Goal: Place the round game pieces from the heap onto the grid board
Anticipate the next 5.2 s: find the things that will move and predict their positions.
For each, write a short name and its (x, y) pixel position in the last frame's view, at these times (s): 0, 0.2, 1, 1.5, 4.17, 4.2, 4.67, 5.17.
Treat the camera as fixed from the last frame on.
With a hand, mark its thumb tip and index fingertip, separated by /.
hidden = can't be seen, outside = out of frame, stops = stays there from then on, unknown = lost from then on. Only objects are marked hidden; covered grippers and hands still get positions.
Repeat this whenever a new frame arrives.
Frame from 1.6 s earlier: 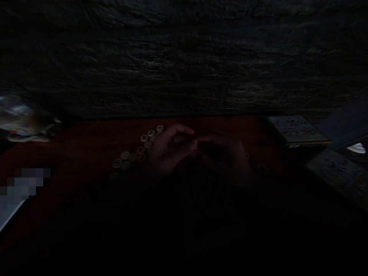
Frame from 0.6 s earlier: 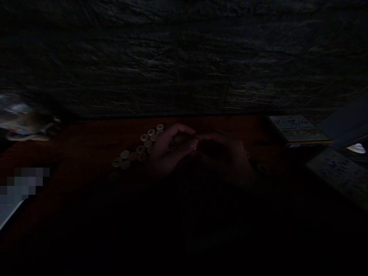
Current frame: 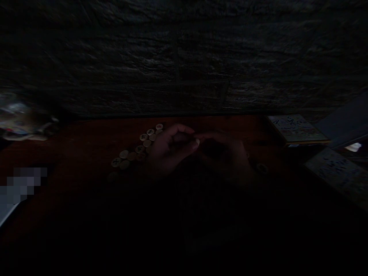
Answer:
left hand: (202, 142)/(195, 135) (202, 141)/(197, 136) (201, 144)/(203, 136) (200, 141)/(200, 138) unknown
right hand: (194, 152)/(193, 139) (199, 148)/(194, 138) (197, 142)/(199, 146) (196, 143)/(196, 145) (197, 144)/(196, 145) (198, 143)/(195, 145) (193, 143)/(194, 143) (196, 143)/(195, 141)

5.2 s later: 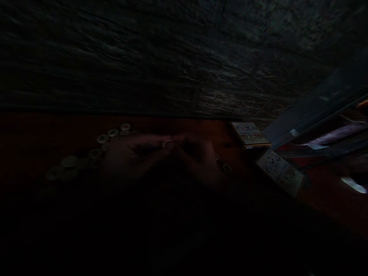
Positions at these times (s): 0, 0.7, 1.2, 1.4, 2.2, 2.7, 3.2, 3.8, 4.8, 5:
round wooden game piece: (168, 144) (169, 144) (167, 148) (168, 147) (168, 148) (167, 145) (160, 138) (167, 146) hidden hidden
left hand: (174, 148)/(175, 140) (167, 144)/(172, 138) (174, 155)/(178, 141) (175, 155)/(177, 140) (175, 154)/(177, 143) (171, 150)/(173, 141) (170, 145)/(166, 135) (175, 154)/(170, 147) (161, 247)/(153, 181) (164, 228)/(158, 174)
right hand: (165, 145)/(165, 144) (164, 146)/(165, 144) (161, 149)/(168, 148) (170, 143)/(169, 147) (162, 149)/(168, 148) (169, 150)/(166, 143) (178, 146)/(165, 138) (170, 159)/(164, 151) (187, 226)/(176, 224) (184, 243)/(161, 250)

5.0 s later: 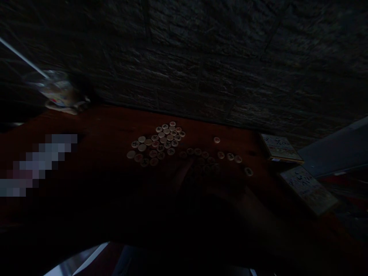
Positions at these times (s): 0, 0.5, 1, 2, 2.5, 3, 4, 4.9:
left hand: (194, 196)/(195, 159) (194, 185)/(198, 158) (196, 190)/(197, 158) (192, 192)/(196, 162) (194, 156)/(198, 159) (187, 135)/(188, 135) (153, 105)/(157, 107) (167, 129)/(177, 126)
right hand: (208, 207)/(195, 201) (201, 217)/(194, 199) (209, 215)/(196, 218) (227, 182)/(218, 184) (233, 154)/(226, 157) (234, 155)/(225, 157) (240, 147)/(237, 156) (237, 148)/(235, 157)

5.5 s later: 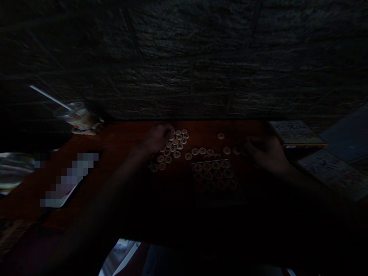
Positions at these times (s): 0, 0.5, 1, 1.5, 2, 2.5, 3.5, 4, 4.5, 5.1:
round wooden game piece with red character: (172, 133) (172, 122) (216, 144) (211, 140) (211, 142) (213, 143) (211, 143) stops
left hand: (172, 133)/(175, 132) (174, 121)/(174, 125) (219, 146)/(220, 141) (213, 143)/(218, 136) (212, 146)/(215, 138) (210, 145)/(215, 139) (213, 146)/(215, 137) (212, 148)/(216, 140) (212, 146)/(215, 139) (214, 146)/(213, 140)
right hand: (241, 141)/(239, 149) (241, 142)/(240, 150) (226, 150)/(218, 147) (210, 137)/(210, 144) (210, 143)/(211, 146) (208, 147)/(210, 146) (208, 148)/(207, 145) (208, 148)/(209, 146) (208, 146)/(208, 147) (207, 148)/(210, 144)

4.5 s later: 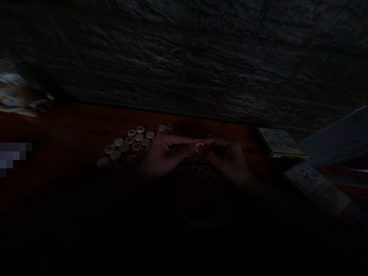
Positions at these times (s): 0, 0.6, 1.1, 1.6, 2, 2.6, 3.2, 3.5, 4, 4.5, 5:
left hand: (200, 149)/(204, 141) (202, 150)/(201, 142) (202, 152)/(204, 144) (201, 148)/(202, 140) (199, 146)/(202, 141) (202, 151)/(203, 141) (199, 143)/(201, 139) (199, 143)/(199, 139) (199, 142)/(198, 139) (202, 145)/(201, 142) (199, 144)/(198, 149)
right hand: (195, 149)/(195, 150) (194, 151)/(197, 147) (198, 143)/(198, 149) (194, 151)/(197, 145) (193, 152)/(197, 146) (197, 146)/(197, 146) (194, 153)/(200, 141) stops

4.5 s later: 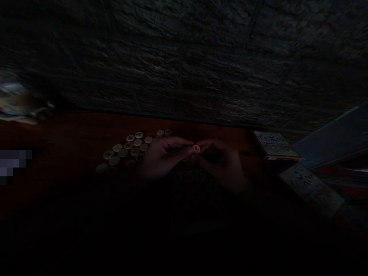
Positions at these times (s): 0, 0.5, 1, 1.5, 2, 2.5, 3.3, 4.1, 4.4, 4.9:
left hand: (199, 150)/(198, 147) (196, 148)/(195, 154) (198, 150)/(197, 153) (197, 151)/(197, 155) stops

